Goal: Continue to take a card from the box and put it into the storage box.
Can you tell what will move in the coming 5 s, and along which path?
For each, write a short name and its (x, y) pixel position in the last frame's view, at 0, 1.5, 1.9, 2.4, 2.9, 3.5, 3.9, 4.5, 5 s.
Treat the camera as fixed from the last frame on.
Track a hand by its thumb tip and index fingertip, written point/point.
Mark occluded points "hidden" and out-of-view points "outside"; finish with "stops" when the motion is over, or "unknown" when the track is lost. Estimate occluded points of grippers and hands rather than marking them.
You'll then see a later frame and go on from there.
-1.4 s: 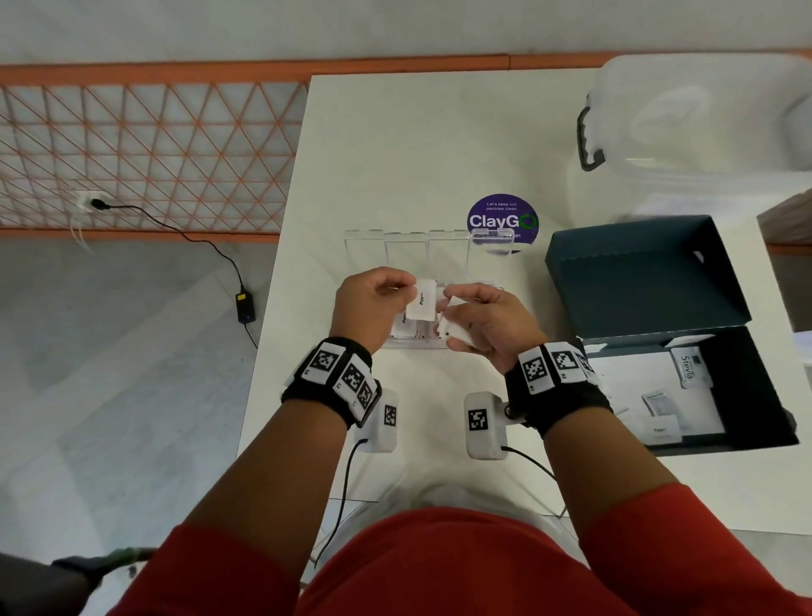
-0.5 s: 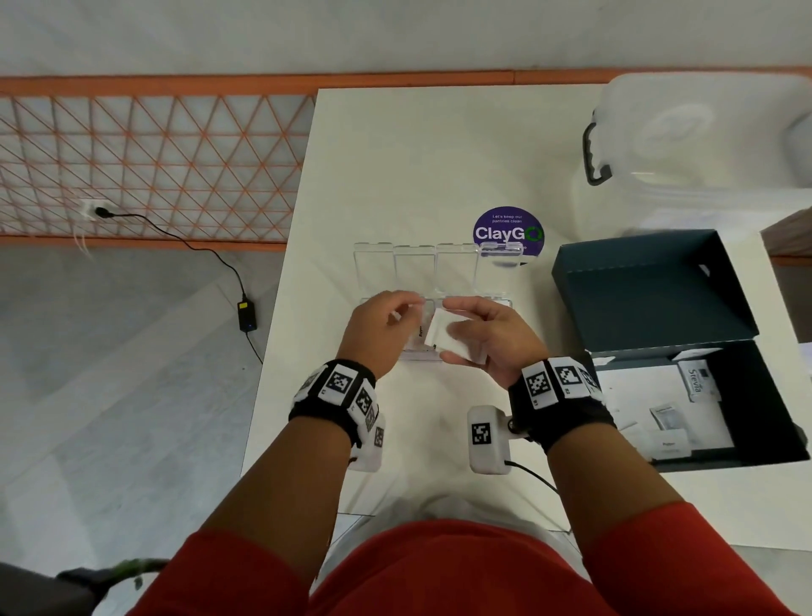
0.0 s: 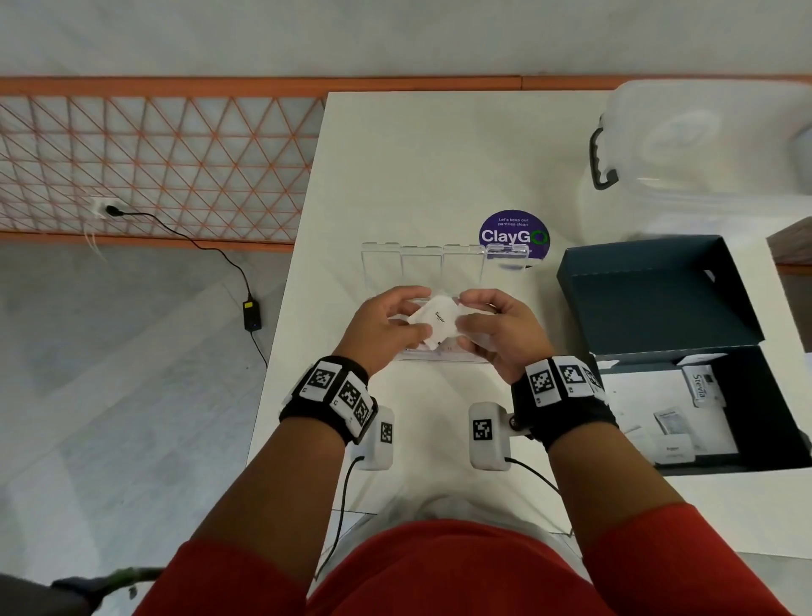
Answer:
small stack of white cards: (444, 323) (457, 325) (453, 327) (458, 324) (461, 321) (437, 312) (422, 323) (420, 329) (420, 329)
white card with black print: (438, 318) hidden hidden (425, 331) (425, 331) hidden hidden hidden hidden
white square card: hidden (457, 324) (441, 317) (395, 302) (386, 323) hidden hidden (382, 324) (382, 324)
left hand: (429, 330)/(433, 293) (439, 325)/(431, 308) (424, 301)/(424, 291) (381, 297)/(387, 286) (380, 329)/(380, 312) (433, 319)/(426, 309) (411, 321)/(411, 315) (519, 352)/(517, 336) (625, 430)/(596, 343)
right hand: (456, 325)/(461, 301) (453, 326)/(452, 302) (449, 326)/(445, 306) (460, 328)/(459, 310) (469, 333)/(459, 308) (448, 317)/(449, 298) (463, 306)/(464, 293) (600, 296)/(605, 284) (718, 368)/(716, 368)

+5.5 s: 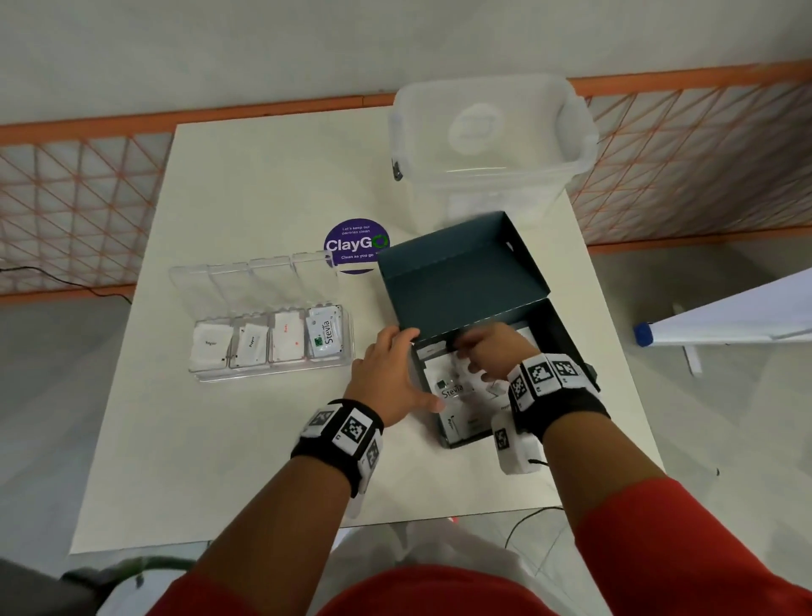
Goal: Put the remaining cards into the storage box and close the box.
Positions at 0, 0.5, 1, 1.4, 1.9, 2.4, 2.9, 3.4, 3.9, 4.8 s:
large bunch of white cards: hidden hidden hidden (476, 403) (476, 403) (471, 413) (482, 361) hidden hidden (443, 332)
left hand: (444, 403)/(415, 329) (443, 403)/(413, 329) (442, 404)/(412, 329) (444, 403)/(413, 331) (443, 403)/(412, 332) (442, 402)/(413, 331) (443, 403)/(412, 331) (442, 404)/(412, 332) (445, 401)/(414, 331) (407, 330)/(407, 316)
right hand: (474, 358)/(452, 352) (437, 373)/(422, 360) (448, 391)/(434, 399) (510, 377)/(513, 376) (512, 394)/(523, 389) (443, 428)/(470, 419) (480, 364)/(480, 350) (446, 419)/(448, 399) (461, 434)/(465, 417) (432, 338)/(423, 327)

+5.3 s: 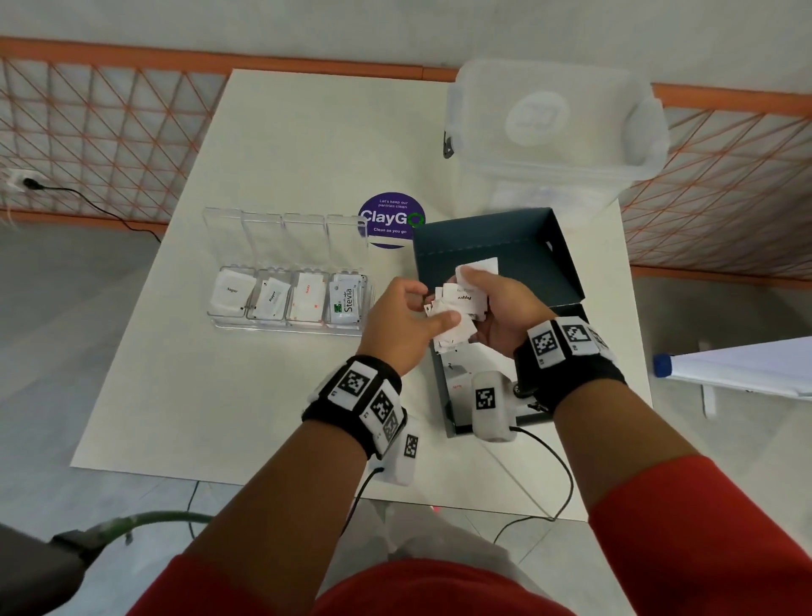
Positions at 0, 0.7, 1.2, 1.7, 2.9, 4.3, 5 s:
dark green cardboard box: (514, 286) (514, 286) (514, 286) (514, 319) (514, 333) stops
large bunch of white cards: (458, 309) (445, 306) (434, 313) (424, 389) (416, 390) (424, 407) (423, 404)
left hand: (458, 311)/(431, 288) (449, 296)/(444, 273) (441, 294)/(449, 277) (419, 362)/(449, 346) (416, 360)/(446, 343) (429, 397)/(444, 376) (430, 395)/(444, 377)
right hand: (460, 272)/(446, 285) (449, 271)/(432, 293) (445, 262)/(465, 338) (450, 376)/(450, 357) (479, 451)/(474, 446) (468, 425)/(480, 411) (451, 439)/(450, 420)

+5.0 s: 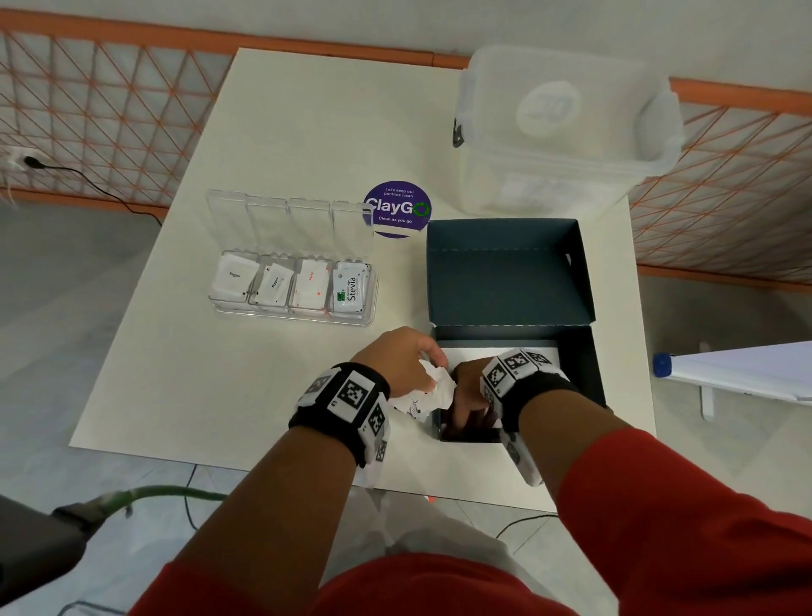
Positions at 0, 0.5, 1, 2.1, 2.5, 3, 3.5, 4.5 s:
large bunch of white cards: (424, 395) (418, 389) (328, 341) (249, 313) (258, 238) (277, 249) (331, 245) (304, 240)
white card with red print: hidden (464, 364) (371, 303) (318, 284) (311, 284) (302, 283) (292, 281) hidden
white card with black print: hidden hidden hidden hidden hidden (254, 237) (263, 265) hidden
left hand: (431, 386)/(446, 368) (429, 380)/(442, 359) (347, 322)/(358, 307) (255, 294)/(254, 292) (252, 226)/(237, 215) (238, 223)/(241, 224) (251, 246)/(260, 242) (278, 253)/(268, 227)
right hand: (451, 431)/(449, 412) (468, 357)/(449, 348) (366, 288)/(367, 284) (319, 257)/(320, 256) (238, 254)/(252, 219) (268, 257)/(268, 250) (318, 243)/(321, 240) (290, 246)/(290, 243)

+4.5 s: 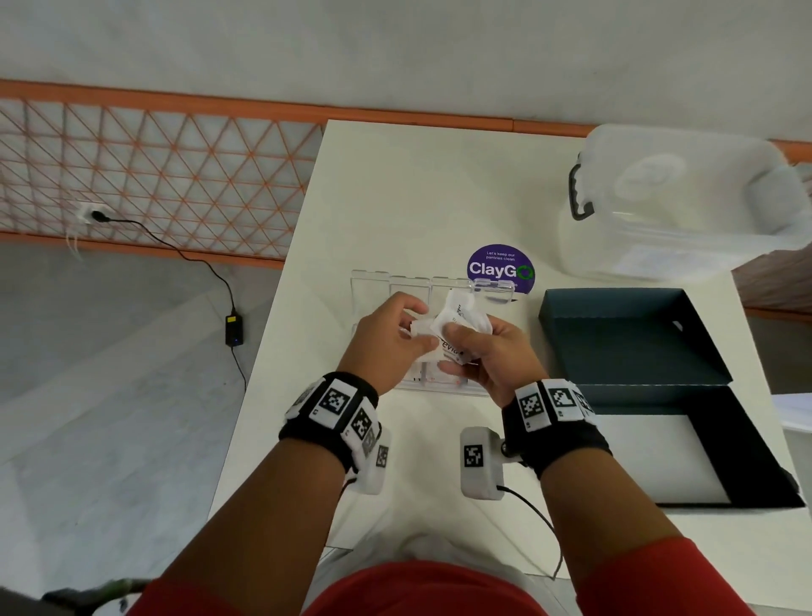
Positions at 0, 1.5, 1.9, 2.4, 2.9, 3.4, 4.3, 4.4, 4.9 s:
large bunch of white cards: (461, 323) (454, 346) (455, 346) (466, 352) (465, 347) (466, 336) (546, 343) (549, 343) (540, 338)
white card with black print: hidden (446, 319) (418, 325) (410, 357) hidden hidden hidden hidden hidden
white and green Stevia card: hidden (451, 356) (448, 354) (461, 357) (457, 351) (421, 342) (490, 354) (489, 351) (492, 359)
left hand: (436, 336)/(427, 312) (413, 331)/(426, 327) (407, 316)/(412, 305) (390, 333)/(411, 334) (430, 340)/(436, 338) (414, 347)/(412, 322) (484, 362)/(484, 344) (488, 363)/(479, 350) (494, 361)/(491, 346)
right hand: (444, 328)/(442, 324) (445, 349)/(441, 345) (441, 347)/(444, 342) (457, 349)/(453, 330) (467, 354)/(451, 328) (464, 342)/(452, 322) (543, 344)/(542, 325) (545, 346)/(545, 325) (535, 338)/(535, 320)

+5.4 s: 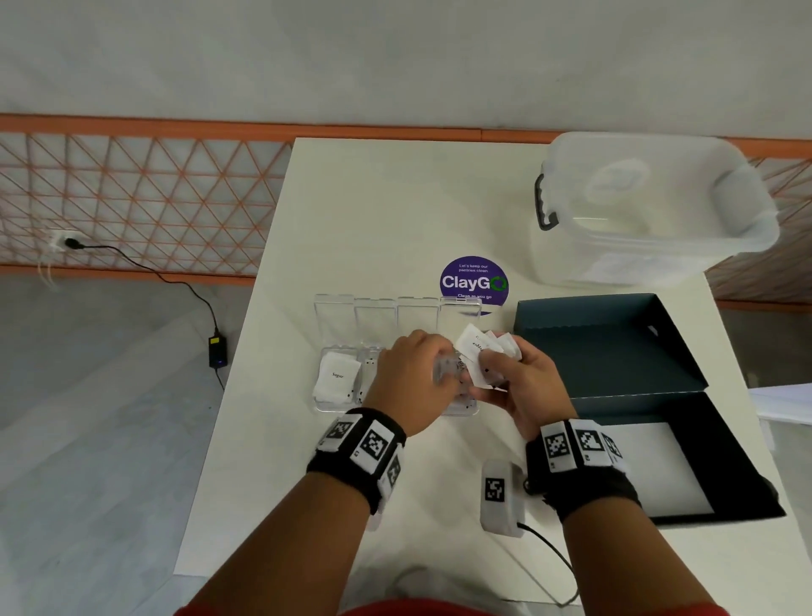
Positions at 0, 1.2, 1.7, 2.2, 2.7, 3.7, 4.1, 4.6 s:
large bunch of white cards: (485, 353) (429, 372) (419, 365) (414, 364) (430, 365) (433, 360) (447, 352) (442, 356)
white square card: (472, 345) hidden (331, 373) hidden hidden hidden hidden hidden
white card with black print: hidden hidden hidden (399, 368) (370, 358) (373, 375) (375, 382) hidden
white card with black print: hidden hidden hidden hidden hidden (412, 370) (370, 352) (380, 379)
left hand: (454, 370)/(454, 351) (372, 368)/(378, 367) (330, 368)/(335, 354) (357, 353)/(351, 347) (358, 350)/(363, 338) (402, 354)/(399, 339) (356, 345)/(371, 346) (385, 378)/(380, 368)
right hand: (480, 359)/(478, 340) (438, 378)/(416, 360) (423, 374)/(404, 355) (409, 371)/(403, 359) (419, 377)/(417, 362) (420, 367)/(416, 351) (432, 349)/(431, 342) (436, 356)/(428, 343)

